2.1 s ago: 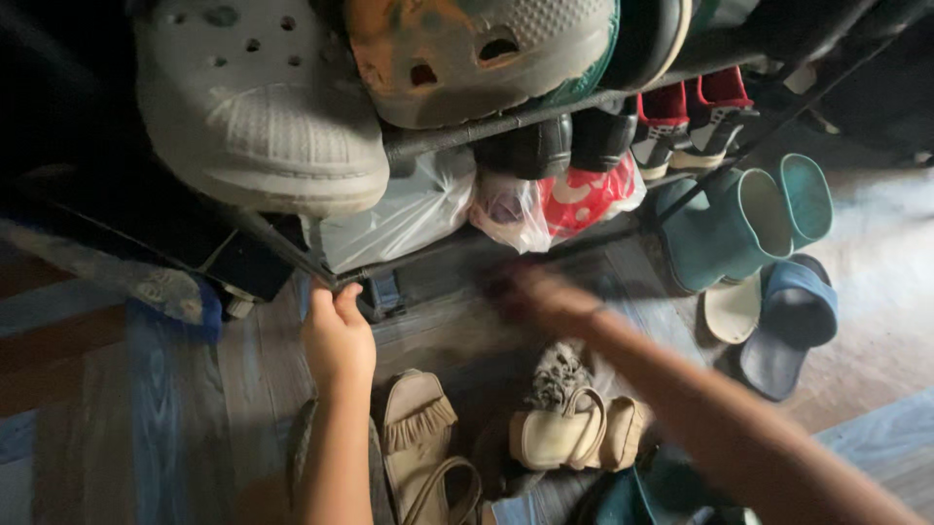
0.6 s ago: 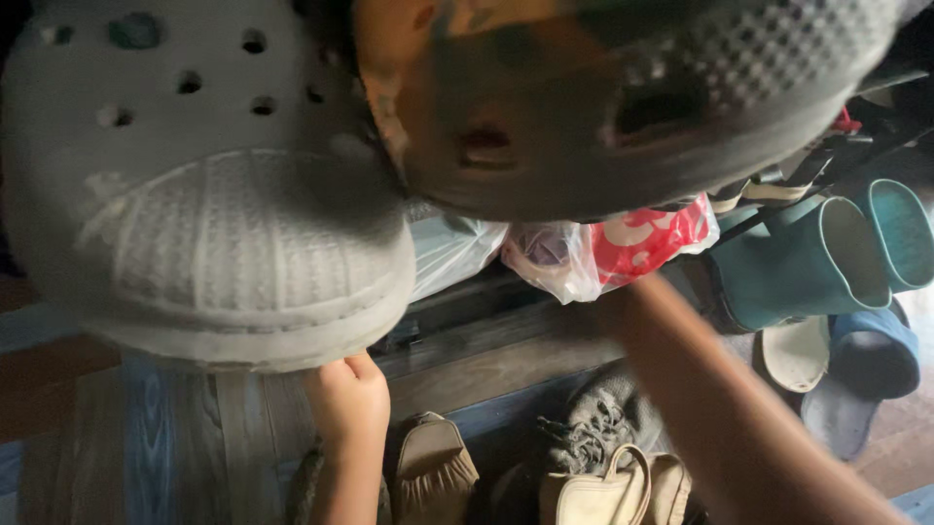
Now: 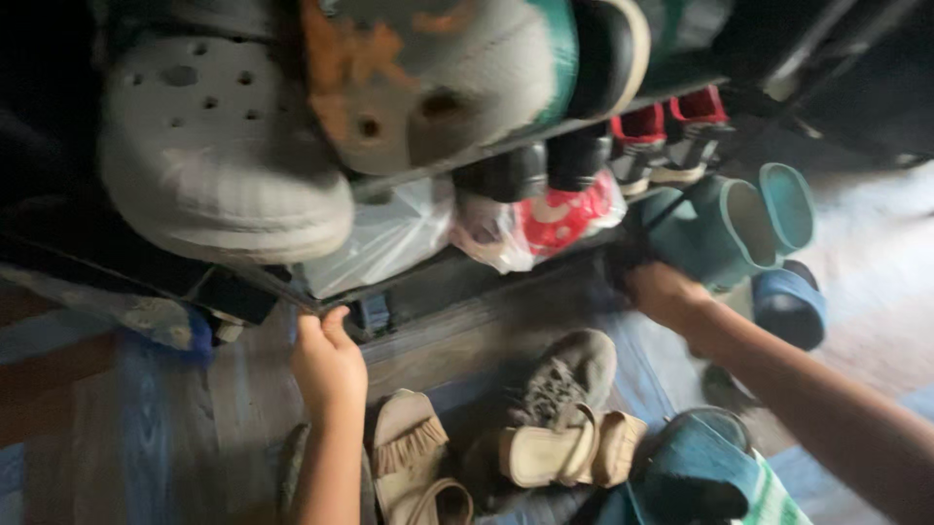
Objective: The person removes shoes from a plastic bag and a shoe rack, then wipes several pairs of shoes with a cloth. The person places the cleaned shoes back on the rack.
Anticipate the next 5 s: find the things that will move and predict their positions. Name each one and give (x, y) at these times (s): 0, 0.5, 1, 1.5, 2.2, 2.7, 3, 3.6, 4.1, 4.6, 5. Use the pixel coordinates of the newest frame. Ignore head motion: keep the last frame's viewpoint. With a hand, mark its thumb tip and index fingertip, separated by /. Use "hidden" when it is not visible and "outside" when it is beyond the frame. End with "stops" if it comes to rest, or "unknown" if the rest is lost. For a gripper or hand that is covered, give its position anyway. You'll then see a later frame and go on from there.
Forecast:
dark pink cloth: (623, 267) (701, 363) (737, 371) (547, 384) (677, 337) (569, 355) (566, 342) (534, 376) (554, 363) (569, 371) (565, 379)
beige strappy sandal: (572, 449) (593, 455) (609, 475) (615, 408) outside stops
grey lace-up sneaker: (562, 386) (562, 386) (562, 386) (562, 386) (548, 403) (563, 419) (570, 423) (575, 420) (565, 421) (573, 401) (585, 388)
left hand: (334, 307)/(330, 307) (561, 446)/(538, 408) (556, 488)/(558, 454) (549, 459)/(532, 415) (566, 495)/(522, 441) (558, 486)/(554, 470) (552, 486)/(552, 467) (550, 484)/(548, 462) (538, 482)/(533, 463) (563, 439)/(550, 418) (561, 425)/(541, 415)
right hand: (627, 303)/(626, 304) (717, 409)/(698, 385) (742, 347)/(733, 328) (569, 449)/(558, 421) (679, 368)/(677, 345) (600, 385)/(587, 354) (583, 370)/(573, 356) (564, 395)/(545, 384) (591, 371)/(588, 362) (600, 405)/(580, 378) (597, 421)/(584, 384)

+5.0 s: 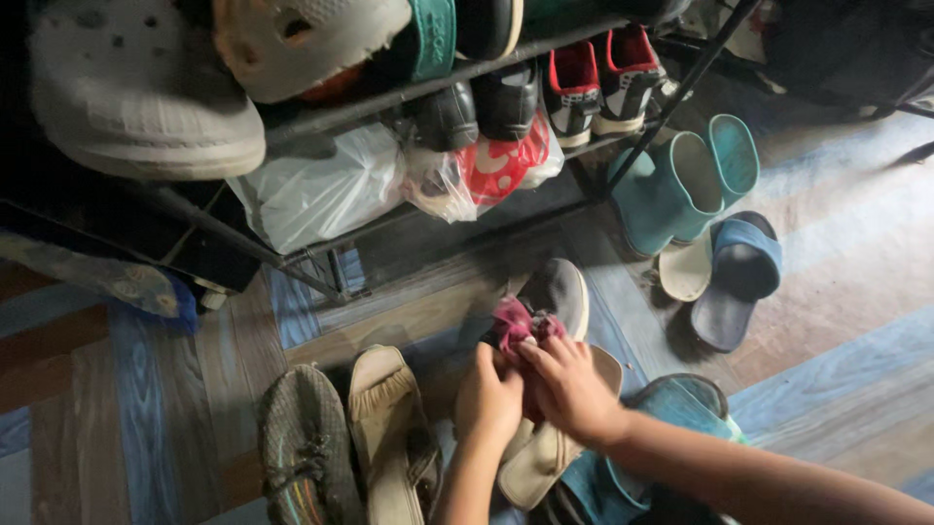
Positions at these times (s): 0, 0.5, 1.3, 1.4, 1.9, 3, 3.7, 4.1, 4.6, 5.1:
dark pink cloth: (521, 330) (515, 342) (568, 321) (566, 317) (574, 294) (504, 313) (522, 279) (480, 297) (586, 335) (494, 308)
grey lace-up sneaker: (537, 335) (505, 346) (520, 377) (519, 377) (502, 366) (469, 391) (475, 389) (479, 400) (455, 373) (466, 391)
left hand: (516, 370)/(499, 363) (488, 359)/(472, 358) (515, 384)/(503, 396) (495, 367)/(496, 382) (495, 352)/(507, 352) (497, 366)/(514, 376) (481, 350)/(504, 373) (556, 372)/(537, 345) (507, 370)/(505, 379) (538, 416)/(537, 381)
right hand: (551, 367)/(538, 333) (531, 398)/(524, 362) (579, 317)/(572, 296) (583, 318)/(578, 297) (582, 306)/(578, 292) (529, 334)/(517, 311) (565, 318)/(551, 291) (516, 352)/(482, 339) (602, 358)/(571, 333) (479, 369)/(447, 348)

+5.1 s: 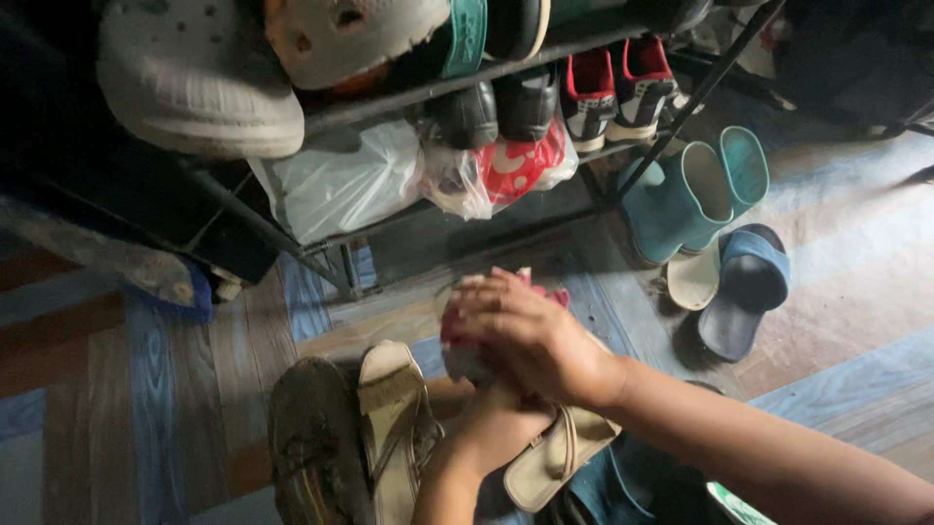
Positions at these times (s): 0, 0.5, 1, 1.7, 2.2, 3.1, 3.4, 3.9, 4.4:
dark pink cloth: (504, 299) (592, 307) (586, 324) (576, 301) (474, 380) (495, 310) (582, 324) (617, 259) (560, 274)
grey lace-up sneaker: (489, 350) (459, 329) (505, 332) (541, 333) (521, 376) (443, 358) (480, 367) (565, 372) (534, 343)
left hand: (542, 409)/(541, 376) (414, 336)/(449, 331) (511, 339)/(508, 321) (560, 396)/(547, 352) (423, 354)/(463, 365) (361, 351)/(388, 324) (376, 351)/(409, 350) (472, 371)/(480, 374) (493, 383)/(489, 325)
right hand: (488, 357)/(459, 336) (602, 327)/(581, 310) (594, 313)/(575, 305) (574, 292)/(548, 289) (498, 405)/(476, 387) (515, 336)/(495, 305) (587, 287)/(563, 282) (653, 235)/(624, 250) (586, 321)/(566, 289)

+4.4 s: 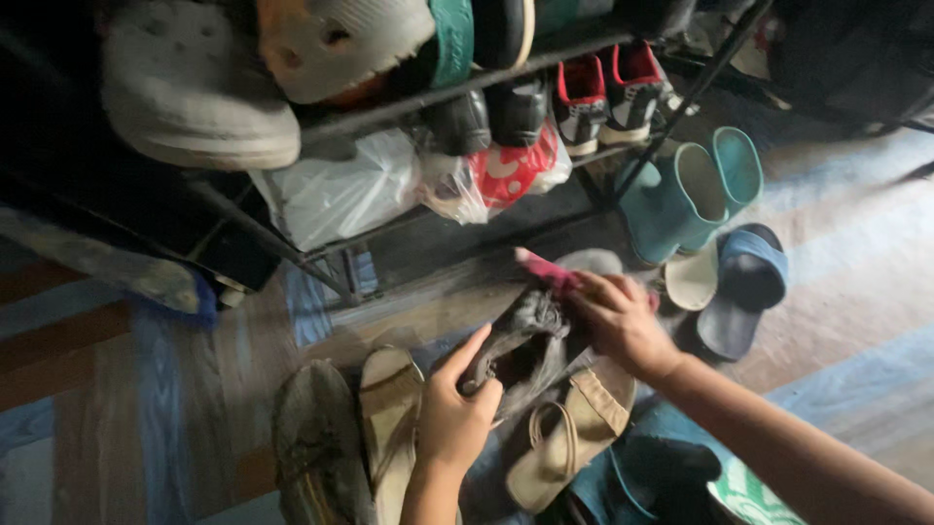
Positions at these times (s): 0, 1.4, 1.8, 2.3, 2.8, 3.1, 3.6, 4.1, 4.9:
dark pink cloth: (555, 274) (547, 311) (495, 383) (681, 313) stops
grey lace-up sneaker: (533, 343) (516, 363) (540, 335) (545, 333) (520, 354) (529, 353) (419, 258) (393, 261) (393, 261)
left hand: (492, 382)/(488, 325) (486, 379)/(477, 348) (530, 415)/(494, 359) (516, 388)/(494, 332) (508, 398)/(488, 321) (497, 405)/(480, 328) (428, 281)/(382, 264) (429, 295)/(374, 258) outside/(435, 491)
right hand: (585, 321)/(565, 290) (553, 274)/(537, 276) (521, 407)/(485, 355) (582, 317)/(567, 274) (655, 291)/(643, 251) (588, 337)/(575, 284) (628, 330)/(609, 298) (607, 342)/(587, 310) (628, 328)/(626, 290)

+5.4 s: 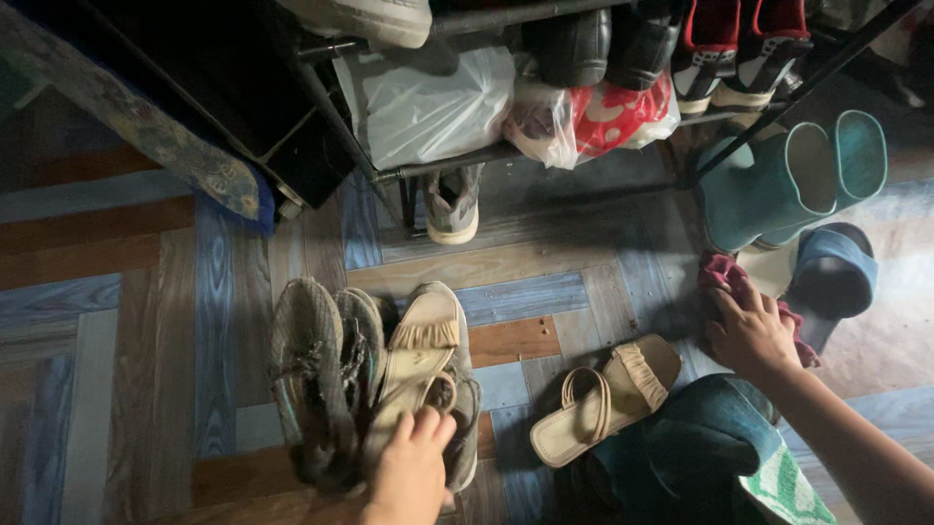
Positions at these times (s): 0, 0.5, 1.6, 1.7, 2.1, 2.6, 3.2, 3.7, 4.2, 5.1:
dark pink cloth: (752, 303) (734, 290) (573, 281) (620, 253) (594, 306) (579, 350) (612, 316) (631, 275) (696, 240) (648, 269)
grey lace-up sneaker: (458, 401) (501, 368) (543, 337) (549, 343) (586, 345) (589, 338) (591, 342) (604, 341) (607, 345) (595, 354)
beige strappy sandal: (414, 376) (418, 349) stops
left hand: (441, 502)/(425, 450) (511, 441)/(500, 395) (503, 325)/(503, 329) (513, 341)/(505, 344) (565, 418)/(542, 399) (549, 403)/(524, 376) (569, 400)/(570, 390) (582, 396)/(580, 386) (593, 414)/(589, 410) (565, 428)/(560, 427)
right hand: (707, 329)/(712, 288) (732, 283)/(737, 249) (587, 339)/(573, 321) (637, 313)/(615, 283) (627, 337)/(608, 288) (589, 365)/(569, 345) (631, 348)/(631, 308) (606, 319)/(605, 310) (640, 281)/(640, 275) (649, 304)/(651, 301)

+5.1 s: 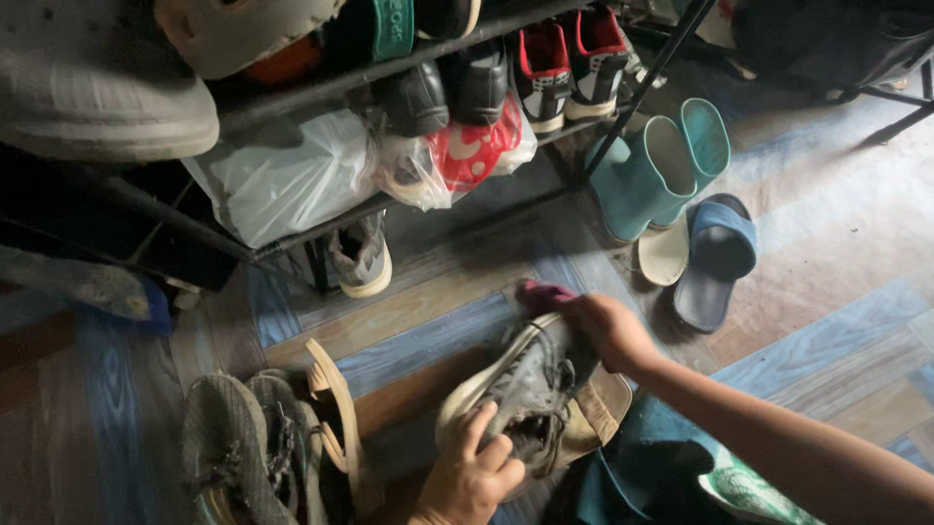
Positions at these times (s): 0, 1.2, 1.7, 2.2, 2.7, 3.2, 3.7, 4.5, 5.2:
dark pink cloth: (547, 298) (554, 243) (579, 321) (496, 294) (546, 292) (566, 292) (517, 267) (599, 292) (676, 312)
grey lace-up sneaker: (518, 394) (499, 323) (501, 353) (475, 354) (487, 351) (487, 340) (470, 345) (487, 348) (464, 323)
left hand: (510, 473)/(505, 472) (478, 330)/(435, 311) (456, 362)/(418, 350) (454, 366)/(419, 359) (458, 369)/(402, 335) (450, 363)/(398, 327) (446, 364)/(393, 327) (442, 368)/(397, 332) (417, 339)/(390, 284)
right hand: (570, 320)/(572, 316) (559, 271)/(551, 252) (587, 316)/(587, 324) (525, 334)/(498, 308) (555, 326)/(552, 306) (598, 319)/(576, 310) (545, 307)/(524, 284) (594, 307)/(584, 288) (565, 335)/(543, 262)

